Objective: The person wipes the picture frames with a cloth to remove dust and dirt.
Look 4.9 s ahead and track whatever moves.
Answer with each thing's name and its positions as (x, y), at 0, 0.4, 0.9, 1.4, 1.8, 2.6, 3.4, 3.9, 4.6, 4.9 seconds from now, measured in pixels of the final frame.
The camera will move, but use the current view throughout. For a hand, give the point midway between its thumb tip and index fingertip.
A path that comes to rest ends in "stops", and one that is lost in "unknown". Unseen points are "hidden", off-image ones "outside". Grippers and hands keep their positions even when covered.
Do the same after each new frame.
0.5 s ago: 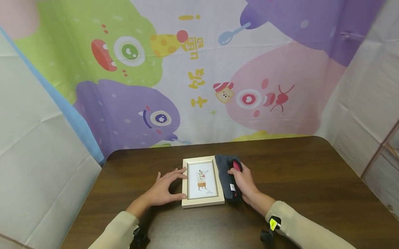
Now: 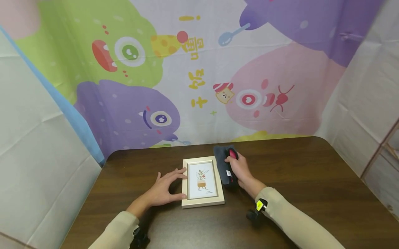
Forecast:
dark gray cleaning cloth: (225, 164) (224, 160) (228, 157) (227, 151) (222, 149) (213, 159) (209, 159) (201, 158) (195, 158) (195, 158)
right hand: (223, 155) (222, 153) (225, 149) (224, 145) (218, 143) (210, 159) (203, 158) (195, 158) (189, 159) (191, 158)

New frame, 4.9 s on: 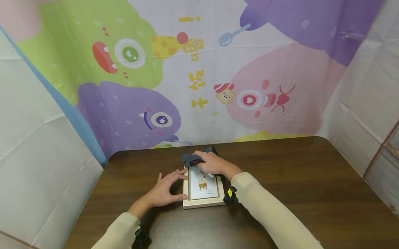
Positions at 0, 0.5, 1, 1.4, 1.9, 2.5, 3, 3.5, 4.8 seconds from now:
dark gray cleaning cloth: (196, 158) (199, 158) (208, 158) (212, 157) (211, 157) (208, 158) (205, 159) (197, 159) (202, 159)
right hand: (192, 159) (196, 159) (205, 157) (208, 156) (208, 156) (204, 157) (201, 159) (192, 160) (199, 159)

